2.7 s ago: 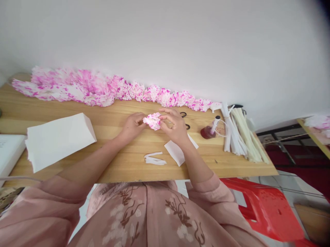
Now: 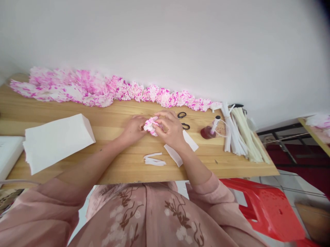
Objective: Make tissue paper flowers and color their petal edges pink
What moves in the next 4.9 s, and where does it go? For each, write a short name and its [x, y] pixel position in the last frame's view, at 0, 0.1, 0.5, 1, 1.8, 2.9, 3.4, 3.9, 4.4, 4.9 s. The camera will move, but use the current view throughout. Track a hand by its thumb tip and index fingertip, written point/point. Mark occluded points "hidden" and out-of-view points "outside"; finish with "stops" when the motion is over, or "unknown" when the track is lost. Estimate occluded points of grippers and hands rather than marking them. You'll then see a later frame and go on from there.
pink-edged tissue paper flower: [151, 126] [151, 126] [149, 124] [149, 125] [149, 126] [147, 120] [148, 118] [148, 120] [151, 123] [150, 125]
right hand: [154, 124]/[154, 126] [152, 125]/[153, 125] [151, 127]/[152, 122] [155, 125]/[153, 123] [156, 125]/[152, 125] [166, 117]/[161, 108] [163, 118]/[159, 109] [157, 122]/[154, 116] [157, 123]/[153, 121] [155, 123]/[152, 124]

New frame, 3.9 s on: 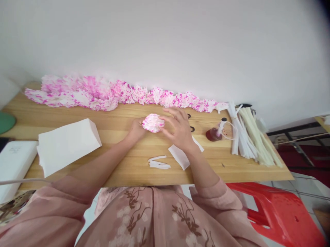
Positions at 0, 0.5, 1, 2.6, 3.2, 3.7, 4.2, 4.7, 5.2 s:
left hand: [155, 125]/[155, 126] [159, 128]/[156, 131] [157, 128]/[151, 133] [154, 120]/[156, 117] [154, 124]/[154, 127] [156, 126]/[156, 126] [155, 124]/[156, 124] [155, 124]/[157, 123] [160, 128]/[159, 128]
right hand: [162, 125]/[158, 119] [162, 126]/[157, 124] [159, 126]/[156, 127] [169, 118]/[164, 114] [169, 120]/[166, 117] [158, 127]/[157, 124] [162, 127]/[161, 126] [162, 125]/[161, 125] [156, 130]/[154, 121]

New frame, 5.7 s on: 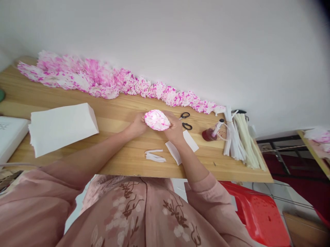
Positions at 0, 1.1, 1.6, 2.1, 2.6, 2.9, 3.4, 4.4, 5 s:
pink-edged tissue paper flower: [157, 120] [157, 115] [156, 113] [154, 115] [156, 114] [156, 113] [156, 115] [151, 109] [133, 105]
right hand: [155, 122]/[152, 117] [163, 118]/[159, 115] [161, 118]/[159, 113] [157, 118]/[158, 117] [158, 118]/[159, 110] [156, 119]/[159, 111] [157, 119]/[158, 115] [160, 112]/[155, 110] [140, 106]/[136, 104]

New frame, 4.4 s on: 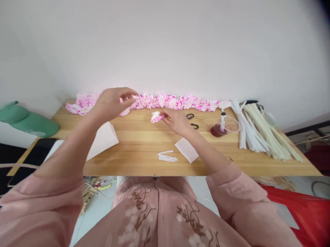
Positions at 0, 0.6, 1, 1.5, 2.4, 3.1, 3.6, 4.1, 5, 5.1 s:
pink-edged tissue paper flower: [157, 117] [142, 117] [138, 114] [135, 112] [133, 110] [135, 111] [133, 110] [135, 110] [133, 113] [135, 113]
left hand: [135, 101]/[137, 98] [127, 108]/[121, 108] [122, 108]/[126, 109] [120, 108]/[124, 110] [123, 108]/[127, 104] [121, 108]/[124, 108] [121, 108]/[124, 108] [121, 109]/[124, 107] [125, 106]/[127, 106] [127, 104]/[129, 105]
right hand: [165, 118]/[160, 117] [148, 117]/[145, 116] [145, 114]/[141, 113] [143, 113]/[138, 112] [139, 113]/[136, 110] [142, 111]/[140, 111] [140, 111]/[137, 109] [142, 112]/[138, 107] [142, 113]/[141, 113] [143, 113]/[141, 113]

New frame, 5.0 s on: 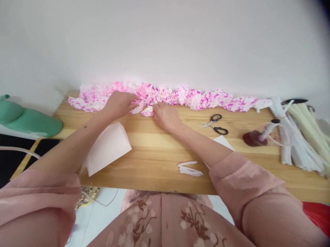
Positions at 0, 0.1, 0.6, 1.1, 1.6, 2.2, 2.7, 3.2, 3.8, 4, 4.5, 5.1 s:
pink-edged tissue paper flower: [147, 112] [149, 112] [151, 113] [150, 111] [149, 109] [148, 107] [157, 117] stops
left hand: [136, 102]/[139, 101] [139, 100]/[141, 100] [147, 104]/[147, 109] [148, 103]/[145, 105] [146, 102]/[146, 104] [151, 96]/[149, 101] [148, 95]/[150, 96] [178, 160]/[180, 156] [141, 151]/[142, 144] [126, 153]/[124, 140] [119, 154]/[118, 148] [114, 153]/[115, 153]
right hand: [158, 111]/[155, 111] [158, 111]/[155, 111] [159, 113]/[156, 113] [159, 112]/[155, 112] [158, 110]/[155, 110] [157, 109]/[154, 107] [180, 116]/[173, 110] [223, 126]/[212, 123] [219, 127]/[219, 119] [220, 126]/[218, 120] [221, 127]/[217, 122] [221, 127]/[217, 123]

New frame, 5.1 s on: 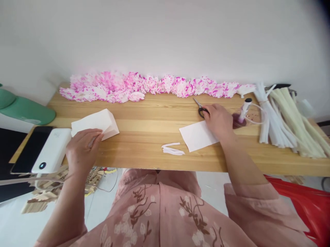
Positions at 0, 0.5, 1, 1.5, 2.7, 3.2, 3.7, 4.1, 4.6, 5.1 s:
black-handled scissors: [202, 110] [201, 109] [200, 108] [207, 110] [207, 110] [207, 110] [202, 108] [201, 108] [175, 109] [170, 117]
white tissue sheet: [94, 125] [80, 114] [86, 108] [119, 110] [164, 102] [172, 101] [151, 95] [145, 96] [143, 94] [142, 94]
left hand: [101, 134]/[102, 135] [72, 119]/[69, 116] [70, 107]/[70, 103] [112, 107]/[114, 106] [168, 102]/[162, 99] [172, 92]/[169, 96] [153, 87]/[151, 88] [147, 88]/[147, 88] [141, 86]/[140, 86] [140, 88]/[138, 87]
right hand: [204, 112]/[202, 109] [204, 111]/[202, 109] [202, 111]/[200, 106] [127, 110]/[121, 99] [175, 96]/[174, 100] [185, 94]/[182, 98] [199, 93]/[197, 98] [206, 111]/[202, 107] [178, 111]/[169, 107] [174, 115]/[163, 119]

